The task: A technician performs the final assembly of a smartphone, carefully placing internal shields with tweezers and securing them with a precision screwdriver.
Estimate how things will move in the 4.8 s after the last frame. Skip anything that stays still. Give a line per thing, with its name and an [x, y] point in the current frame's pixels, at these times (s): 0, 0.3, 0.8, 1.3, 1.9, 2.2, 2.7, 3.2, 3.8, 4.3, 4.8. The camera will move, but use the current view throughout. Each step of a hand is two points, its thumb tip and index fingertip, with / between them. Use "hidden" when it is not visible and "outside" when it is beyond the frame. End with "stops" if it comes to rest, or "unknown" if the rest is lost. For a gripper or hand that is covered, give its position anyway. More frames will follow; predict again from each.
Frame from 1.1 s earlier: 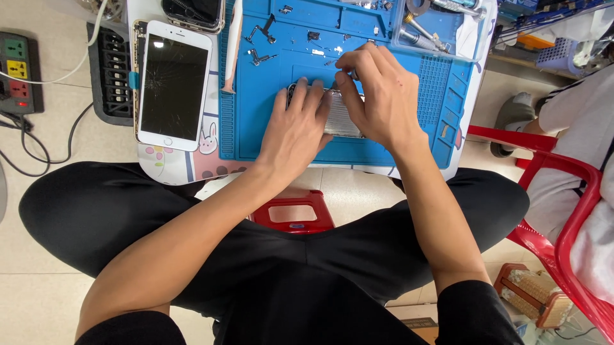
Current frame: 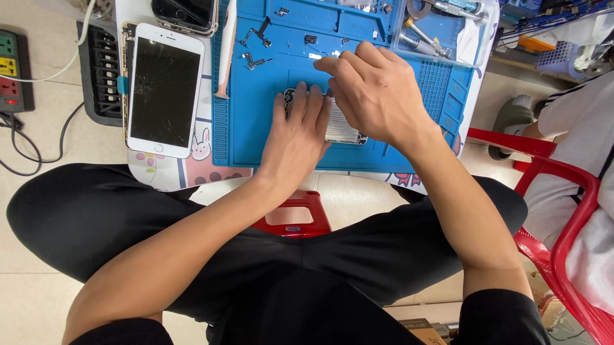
grey precision screwdriver: hidden hidden hidden hidden [400, 64] [453, 28] [446, 25] [440, 32] stops
left hand: [329, 141]/[326, 96] [330, 142]/[327, 96] [330, 141]/[326, 96] [329, 141]/[322, 97] [332, 142]/[323, 99] [330, 142]/[325, 96] [328, 141]/[321, 94] [324, 140]/[319, 101] [298, 140]/[302, 90] [304, 140]/[305, 89] [303, 137]/[307, 102]
right hand: [336, 73]/[323, 66] [337, 78]/[326, 72] [336, 74]/[328, 72] [335, 74]/[322, 68] [417, 57]/[408, 45] [470, 33]/[466, 21] [462, 35]/[460, 22] [452, 40]/[452, 37] [415, 109]/[415, 124] [400, 111]/[409, 125] [407, 99]/[417, 111]

